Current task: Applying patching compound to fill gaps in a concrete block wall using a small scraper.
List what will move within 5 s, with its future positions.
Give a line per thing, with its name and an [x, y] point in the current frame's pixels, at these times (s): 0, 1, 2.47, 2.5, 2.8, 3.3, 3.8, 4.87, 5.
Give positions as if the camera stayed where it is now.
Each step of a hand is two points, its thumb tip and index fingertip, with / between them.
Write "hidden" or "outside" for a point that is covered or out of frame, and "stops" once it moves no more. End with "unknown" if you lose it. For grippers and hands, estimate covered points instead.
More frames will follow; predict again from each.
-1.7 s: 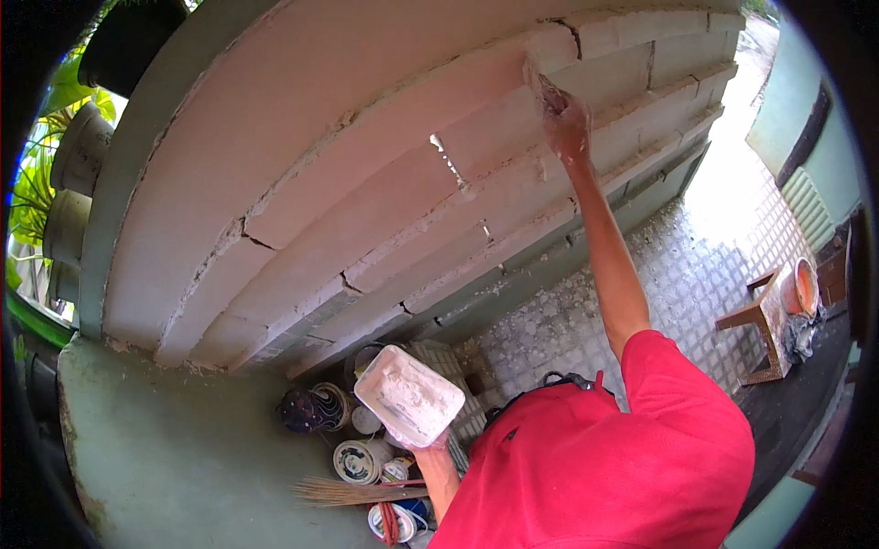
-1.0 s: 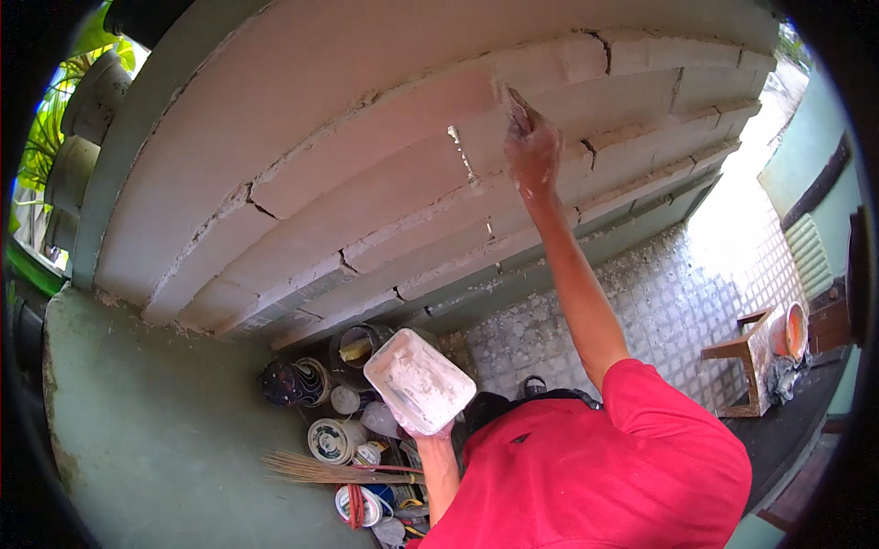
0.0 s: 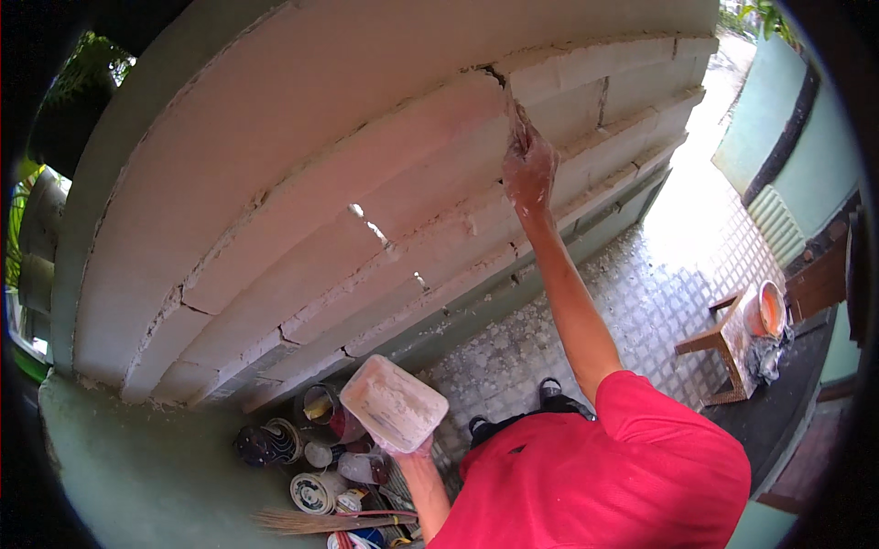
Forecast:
rectangular plastic tub of patching compound: [394, 404] [398, 396] [381, 404] [381, 403] [385, 403] [383, 407] [385, 404] [377, 412] [380, 412]
red plaster-coated scraper: [514, 113] [474, 124] [493, 123] [505, 120] [461, 127] [483, 113] [482, 144] [465, 145] [449, 154]
right hand: [515, 133]/[517, 108] [482, 150]/[471, 122] [492, 132]/[478, 109] [497, 129]/[482, 106] [480, 142]/[458, 116] [494, 135]/[472, 110] [488, 156]/[470, 139] [466, 175]/[452, 143] [462, 174]/[449, 145]

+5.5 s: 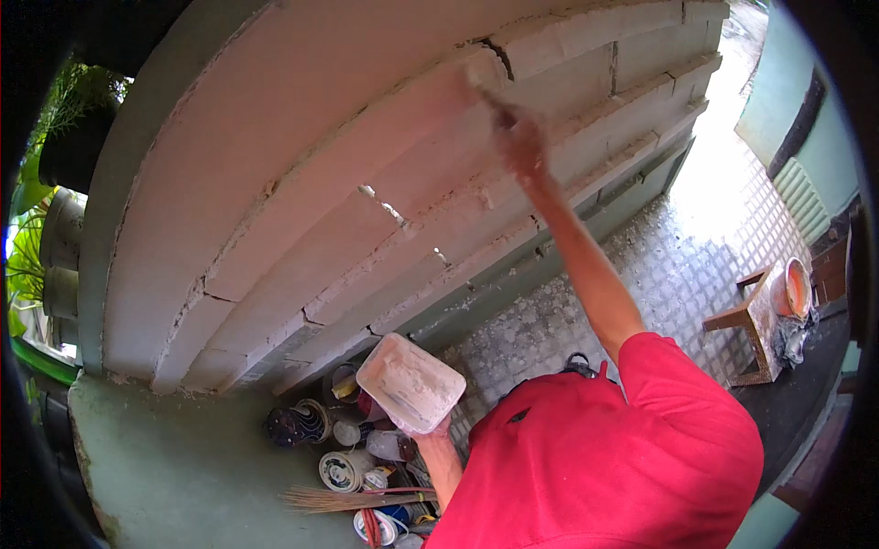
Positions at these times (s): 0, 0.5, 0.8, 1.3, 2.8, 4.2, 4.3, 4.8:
rectangular plastic tub of patching compound: [411, 383] [423, 377] [448, 358] [460, 359] [478, 354] [467, 359] stops
red plaster-coated scraper: [489, 99] [460, 115] [548, 64] [531, 68] [558, 86] [554, 57] [530, 76] [513, 95]
left hand: [381, 391]/[391, 363] [392, 386]/[400, 359] [418, 368]/[427, 339] [430, 370]/[436, 340] [444, 363]/[451, 333] [437, 369]/[447, 338] [441, 370]/[450, 340] [437, 376]/[447, 346]
right hand: [498, 116]/[488, 97] [480, 131]/[473, 140] [555, 87]/[548, 58] [540, 92]/[529, 68] [562, 106]/[542, 84] [556, 80]/[549, 55] [532, 88]/[524, 66] [529, 107]/[519, 87]

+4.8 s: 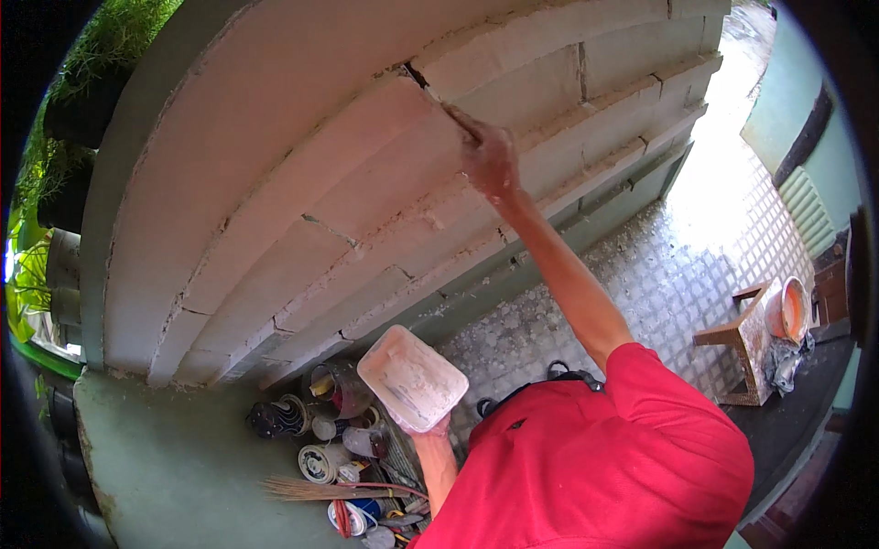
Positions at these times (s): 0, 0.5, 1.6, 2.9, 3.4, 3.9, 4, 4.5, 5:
rectangular plastic tub of patching compound: [412, 379] [419, 371] [427, 380] [439, 372] [432, 390] [435, 351] [436, 350] [457, 353] [475, 335]
red plaster-coated scraper: [453, 117] [469, 105] [539, 73] [471, 93] [460, 90] [565, 46] [558, 42] [546, 56] [585, 64]
left hand: [383, 387]/[395, 359] [386, 380]/[401, 352] [394, 385]/[409, 356] [404, 380]/[419, 350] [400, 400]/[412, 371] [400, 358]/[412, 328] [398, 361]/[412, 328] [424, 370]/[433, 339] [441, 350]/[450, 317]
right hand: [471, 128]/[459, 107] [473, 124]/[446, 95] [540, 96]/[524, 72] [480, 105]/[482, 107] [470, 101]/[462, 94] [570, 69]/[555, 42] [558, 62]/[543, 37] [546, 83]/[535, 57] [592, 84]/[581, 61]

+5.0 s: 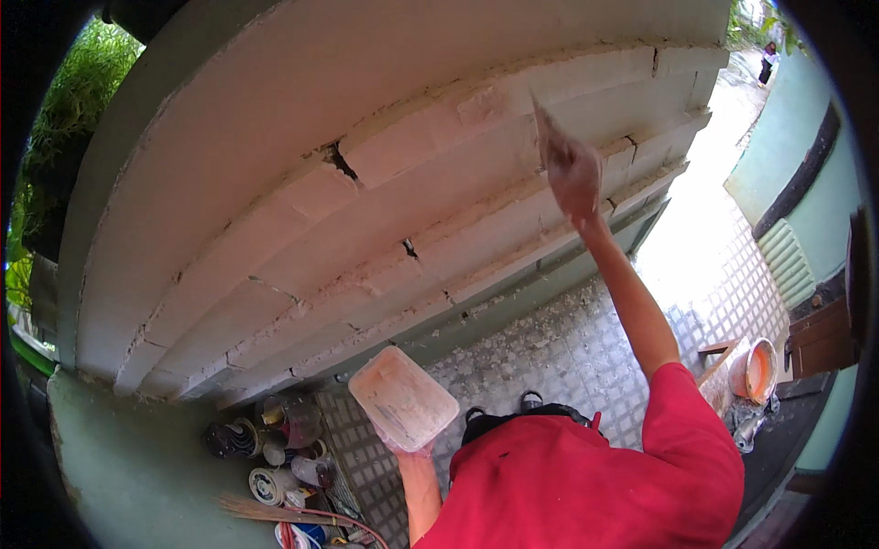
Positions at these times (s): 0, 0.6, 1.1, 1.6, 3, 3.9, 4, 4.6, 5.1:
rectangular plastic tub of patching compound: [404, 398] [401, 398] [392, 402] [394, 395] [402, 381] [394, 381] [391, 382] [386, 384] [408, 388]
red plaster-coated scraper: [547, 129] [463, 134] [444, 146] [456, 132] [503, 153] [469, 120] [449, 130] [468, 152] [540, 91]
left hand: [369, 409]/[382, 379] [368, 407]/[382, 379] [359, 410]/[373, 382] [361, 404]/[376, 376] [368, 388]/[385, 358] [359, 389]/[371, 361] [358, 390]/[371, 362] [351, 393]/[366, 365] [372, 399]/[383, 370]
right hand: [551, 152]/[543, 125] [471, 145]/[458, 125] [469, 165]/[451, 137] [483, 157]/[466, 129] [504, 169]/[483, 149] [487, 149]/[473, 119] [456, 152]/[449, 135] [487, 167]/[463, 136] [538, 118]/[529, 89]

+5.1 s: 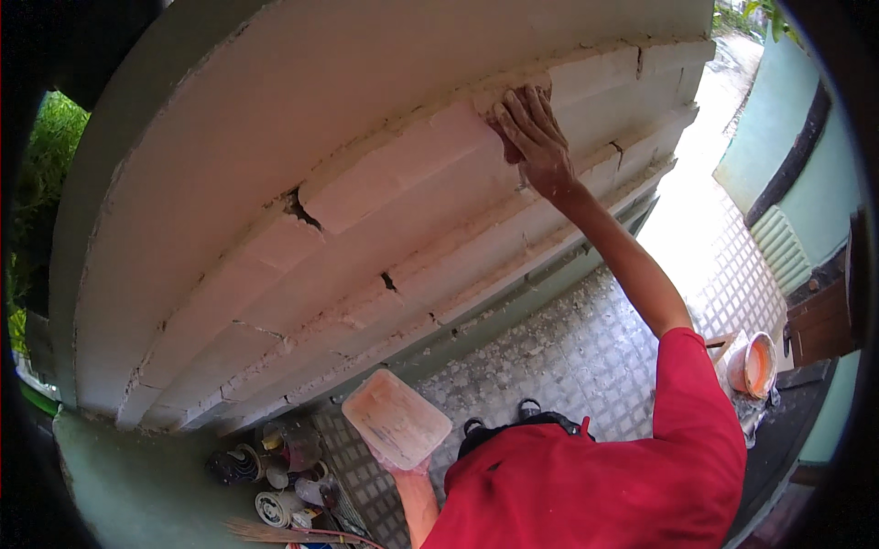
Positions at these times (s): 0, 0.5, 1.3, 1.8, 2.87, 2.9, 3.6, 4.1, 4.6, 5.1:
rectangular plastic tub of patching compound: [397, 419] [398, 414] [401, 412] [398, 419] [401, 415] [400, 415] [411, 408] [412, 405] [413, 417] [407, 417]
red plaster-coated scraper: [510, 107] [516, 128] [470, 136] [571, 105] [573, 83] [572, 84] [594, 85] [524, 109] [520, 111] [551, 97]
left hand: [362, 432]/[371, 402] [365, 426]/[373, 395] [370, 424]/[381, 394] [366, 431]/[373, 402] [369, 428]/[379, 396] [368, 430]/[378, 398] [375, 421]/[389, 390] [376, 412]/[392, 383] [377, 428]/[388, 394] [371, 426]/[382, 395]
right hand: [510, 136]/[498, 108] [518, 166]/[506, 137] [490, 158]/[473, 133] [569, 113]/[565, 112] [566, 108]/[559, 87] [565, 107]/[559, 86] [601, 96]/[597, 89] [529, 131]/[519, 112] [517, 137]/[499, 115] [555, 120]/[544, 98]

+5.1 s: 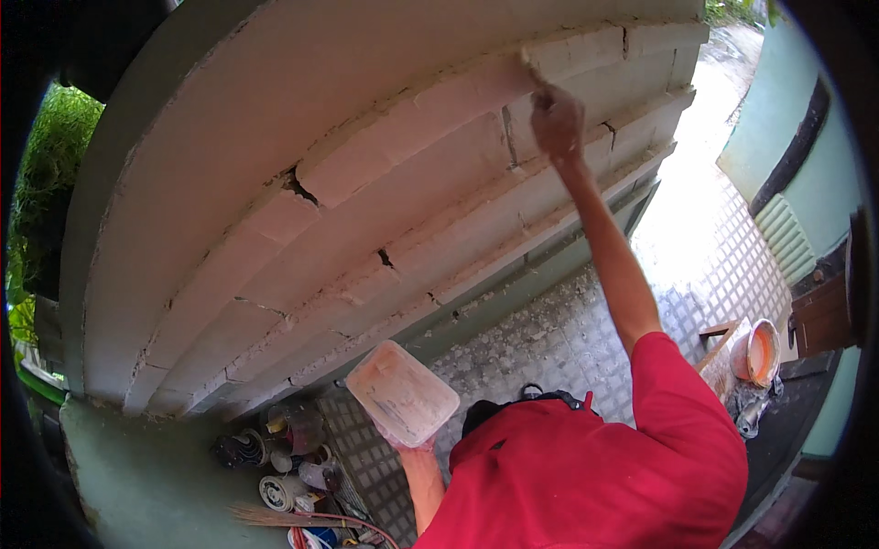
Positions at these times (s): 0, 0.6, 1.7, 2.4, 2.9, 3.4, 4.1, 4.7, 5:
rectangular plastic tub of patching compound: [402, 394] [428, 369] [427, 388] [427, 383] [423, 370] [420, 372] [442, 371] [468, 326] [483, 302]
red plaster-coated scraper: [536, 78] [503, 211] [507, 355] [488, 300] [489, 369] [475, 364] [469, 401] [547, 270] [565, 139]
left hand: [367, 402]/[379, 372] [380, 384]/[398, 351] [376, 377]/[408, 352] [375, 363]/[417, 341] [374, 354]/[414, 332] [369, 352]/[412, 329] [398, 350]/[448, 338] [418, 333]/[446, 303] [429, 313]/[457, 283]
right hand: [541, 100]/[529, 79] [522, 206]/[502, 196] [505, 345]/[500, 312] [506, 305]/[462, 264] [475, 376]/[477, 329] [461, 368]/[476, 318] [463, 408]/[462, 370] [560, 259]/[536, 232] [567, 142]/[556, 132]

